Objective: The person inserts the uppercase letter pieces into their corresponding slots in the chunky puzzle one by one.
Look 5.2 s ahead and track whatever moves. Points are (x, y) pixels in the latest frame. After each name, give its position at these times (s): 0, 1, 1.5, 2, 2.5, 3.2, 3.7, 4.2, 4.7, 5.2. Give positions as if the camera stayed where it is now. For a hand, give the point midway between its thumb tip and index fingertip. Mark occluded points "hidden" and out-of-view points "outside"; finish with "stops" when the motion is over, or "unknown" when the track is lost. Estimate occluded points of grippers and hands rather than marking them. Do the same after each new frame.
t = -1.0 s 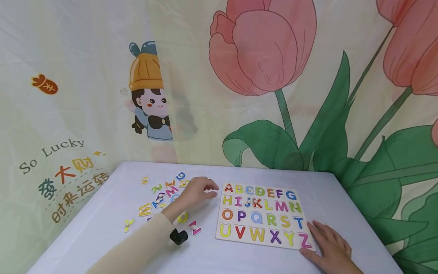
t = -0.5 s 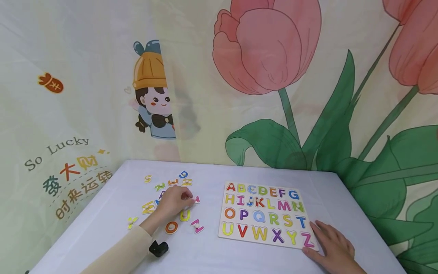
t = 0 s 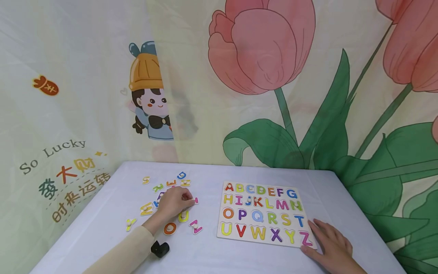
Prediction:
pink letter I piece: (195, 201) (199, 203) (200, 203) (205, 200) (230, 200) (239, 200) stops
left hand: (192, 203) (198, 201) (198, 203) (204, 200) (230, 199) (238, 200) (238, 200) (235, 196) (206, 204) (190, 224)

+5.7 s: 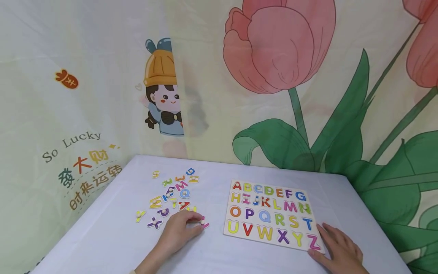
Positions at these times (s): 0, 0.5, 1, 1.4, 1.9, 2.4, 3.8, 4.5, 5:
pink letter Z piece: (204, 223) (203, 225) (204, 225) (223, 222) (271, 226) (302, 236) (314, 243) stops
left hand: (201, 225) (202, 228) (202, 227) (222, 224) (270, 226) (305, 235) (317, 244) (245, 211) (191, 210)

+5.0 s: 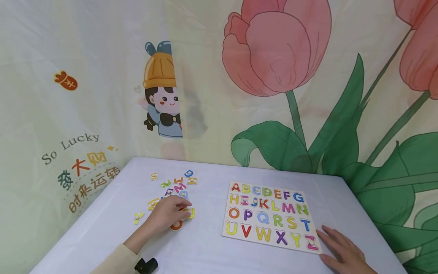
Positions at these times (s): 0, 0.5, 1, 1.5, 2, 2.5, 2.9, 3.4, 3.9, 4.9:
yellow letter U piece: (191, 214) (191, 214) (203, 215) (228, 227) (232, 228) stops
orange letter O piece: (176, 225) (176, 225) (176, 225) (176, 225) (176, 225) (176, 225) (176, 225) (176, 225) (176, 224) (193, 216)
left hand: (190, 211) (189, 215) (200, 215) (226, 226) (230, 230) (222, 219) (187, 202) (174, 221) (176, 225) (192, 216)

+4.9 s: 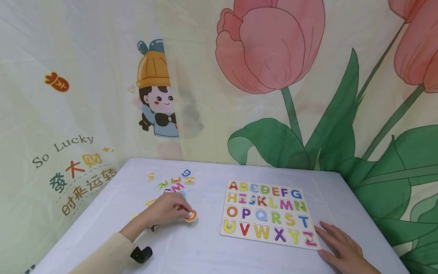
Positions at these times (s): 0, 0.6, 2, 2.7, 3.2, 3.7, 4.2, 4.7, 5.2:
orange letter O piece: (191, 216) (222, 210) (233, 212) stops
red letter V piece: (180, 207) (180, 207) (180, 207) (180, 207) (182, 206) (186, 205) (196, 207) stops
left hand: (189, 216) (221, 210) (232, 212) (188, 201) (177, 209) (183, 207) (195, 206) (198, 208) (197, 209)

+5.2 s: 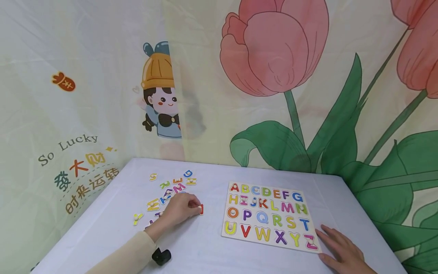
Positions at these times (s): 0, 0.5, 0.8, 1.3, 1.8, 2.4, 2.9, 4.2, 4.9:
red letter V piece: (201, 209) (203, 210) (215, 213) (243, 227) (247, 230) stops
left hand: (198, 210) (201, 210) (213, 212) (241, 226) (246, 230) (245, 231) (245, 231) (189, 182) (196, 183)

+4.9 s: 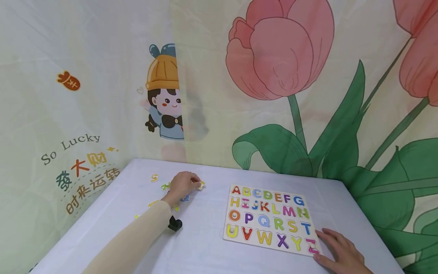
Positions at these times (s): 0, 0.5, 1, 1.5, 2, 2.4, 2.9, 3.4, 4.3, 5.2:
yellow letter H piece: (201, 185) (208, 196) (208, 195) (209, 195) (215, 195) (231, 201) (236, 202) stops
left hand: (198, 185) (207, 195) (206, 195) (206, 195) (214, 195) (228, 199) (234, 202) (230, 198) (185, 197) (184, 198)

